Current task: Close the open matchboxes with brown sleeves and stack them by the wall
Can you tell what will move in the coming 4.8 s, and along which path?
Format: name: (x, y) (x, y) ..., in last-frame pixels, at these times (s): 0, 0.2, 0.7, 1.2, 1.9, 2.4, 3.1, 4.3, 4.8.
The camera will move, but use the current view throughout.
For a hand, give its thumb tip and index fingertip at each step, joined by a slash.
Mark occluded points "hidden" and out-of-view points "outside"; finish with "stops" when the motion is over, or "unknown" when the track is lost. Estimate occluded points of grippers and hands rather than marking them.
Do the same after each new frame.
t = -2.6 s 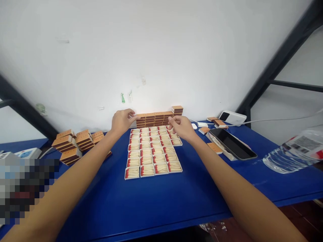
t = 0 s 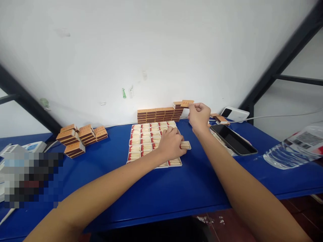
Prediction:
brown matchbox sleeve: (187, 104) (186, 103) (180, 105) (160, 118) (132, 109) (129, 120) (156, 105) (169, 107) (169, 107)
left hand: (186, 150)/(182, 143) (188, 149)/(190, 140) (180, 134)/(178, 131) (163, 122)/(160, 118) (132, 112)/(131, 108) (129, 122)/(129, 119) (154, 108)/(154, 104) (144, 122)/(143, 123) (104, 139)/(106, 127)
right hand: (190, 104)/(190, 108) (189, 103)/(189, 108) (183, 106)/(184, 110) (162, 118)/(168, 124) (164, 117)/(166, 122) (161, 117)/(166, 122) (159, 123)/(164, 127) (169, 121)/(170, 124) (167, 125)/(168, 128)

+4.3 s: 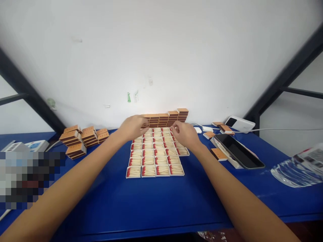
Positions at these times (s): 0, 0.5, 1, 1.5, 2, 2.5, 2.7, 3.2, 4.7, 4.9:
brown matchbox sleeve: hidden hidden hidden (108, 150) (104, 155) (112, 150) (123, 152) (122, 155) (147, 137) (151, 134)
brown matchbox sleeve: hidden hidden hidden (107, 144) (103, 149) (110, 143) (121, 145) stops
left hand: (147, 127)/(146, 127) (106, 141)/(108, 128) unknown
right hand: (173, 127)/(173, 129) (170, 131)/(171, 134) (171, 131)/(171, 133) (170, 132)/(171, 135) (170, 132)/(170, 135) (169, 132)/(170, 135) (169, 133)/(170, 135) (169, 133)/(169, 136) (152, 129)/(161, 138) (156, 126)/(163, 135)

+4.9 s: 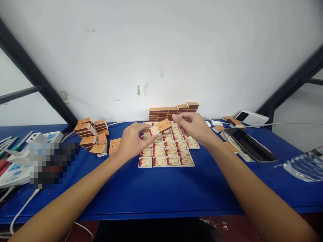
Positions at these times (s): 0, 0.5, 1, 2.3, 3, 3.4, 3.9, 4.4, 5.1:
brown matchbox sleeve: (164, 125) (195, 105) (193, 105) (180, 114) (172, 105) stops
white tray of matches: (153, 131) (192, 146) (199, 153) (195, 151) (195, 151) (195, 151) (195, 151) (195, 151) hidden
brown matchbox sleeve: (133, 137) (133, 137) (133, 137) (133, 137) hidden hidden (133, 138) (143, 136) (166, 121)
white tray of matches: hidden hidden hidden hidden hidden hidden hidden (137, 140) (133, 128)
left hand: (157, 135)/(152, 128) (192, 152)/(186, 143) (203, 159)/(200, 147) (176, 119)/(173, 111) (171, 107)/(167, 108) (168, 108)/(166, 105) (134, 141)/(133, 137) (148, 140)/(147, 135) (135, 130)/(133, 127)
right hand: (168, 117)/(175, 126) (199, 104)/(204, 110) (198, 104)/(200, 111) (182, 110)/(187, 118) (186, 108)/(185, 117) (186, 110)/(187, 119) (176, 120)/(181, 126) (146, 136)/(149, 143) (170, 119)/(171, 127)

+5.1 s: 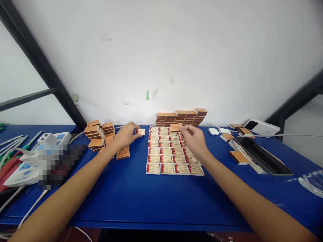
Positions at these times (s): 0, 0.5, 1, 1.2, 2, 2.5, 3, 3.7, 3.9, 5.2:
brown matchbox sleeve: (176, 127) (177, 127) (175, 127) (173, 128) (177, 119) (171, 112) stops
brown matchbox sleeve: (123, 155) (123, 155) (123, 155) hidden hidden hidden hidden (123, 152) (127, 153) (132, 152)
brown matchbox sleeve: (124, 149) (124, 149) (124, 149) hidden hidden hidden hidden (124, 145) (127, 146) (134, 150)
left hand: (142, 134)/(140, 131) (143, 130)/(145, 128) (154, 129)/(153, 121) (169, 135)/(170, 126) (172, 124)/(172, 119) (169, 114)/(168, 110) (166, 115)/(165, 112) (125, 158)/(124, 144) (128, 158)/(128, 143) (135, 160)/(133, 150)
right hand: (179, 125)/(180, 133) (180, 124)/(181, 132) (178, 125)/(180, 133) (176, 126)/(177, 134) (183, 120)/(183, 122) (183, 120)/(184, 125) (182, 122)/(182, 126) (174, 129)/(175, 133) stops

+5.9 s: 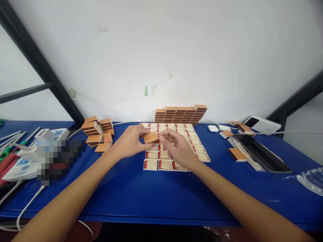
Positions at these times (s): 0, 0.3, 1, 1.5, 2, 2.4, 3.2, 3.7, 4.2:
brown matchbox sleeve: (150, 138) (132, 143) (147, 139) (150, 141) (159, 135) (170, 127) (169, 127) (170, 123) (163, 107)
white tray of matches: hidden hidden hidden (143, 144) (146, 137) (140, 133) (144, 129) stops
left hand: (154, 142)/(151, 140) (137, 149)/(132, 144) (153, 143)/(151, 137) (155, 150)/(155, 134) (149, 142)/(147, 134) (140, 135)/(137, 131) (159, 130)/(158, 122) (164, 128)/(163, 121) (159, 111)/(157, 108)
right hand: (162, 134)/(162, 135) (166, 130)/(166, 134) (160, 136)/(160, 137) (156, 138)/(161, 146) (165, 134)/(169, 141) (175, 127)/(177, 132) (174, 126)/(176, 133) (175, 124)/(176, 129) (175, 123)/(177, 128)

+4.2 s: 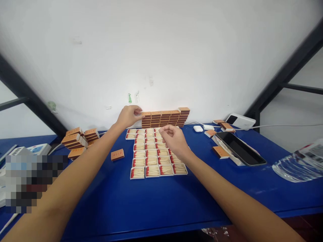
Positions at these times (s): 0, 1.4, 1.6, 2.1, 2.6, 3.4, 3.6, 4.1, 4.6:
brown matchbox sleeve: (118, 155) (136, 148) (143, 144) (153, 133) (151, 135) (158, 110) (172, 108) (174, 109) (175, 110)
white tray of matches: hidden (128, 151) (131, 148) (128, 143) stops
left hand: (144, 117)/(142, 114) (137, 155)/(136, 144) (133, 154)/(131, 143) (128, 146)/(128, 141) (132, 142)/(131, 135) (156, 114)/(153, 113) (169, 113)/(165, 112) (172, 111)/(171, 107) (141, 129)/(139, 127)
right hand: (158, 128)/(161, 133) (140, 147)/(145, 152) (147, 142)/(151, 147) (157, 133)/(159, 138) (154, 133)/(158, 139) (156, 133)/(157, 136) (152, 140)/(153, 142) (152, 140)/(152, 143) (155, 140)/(156, 142)

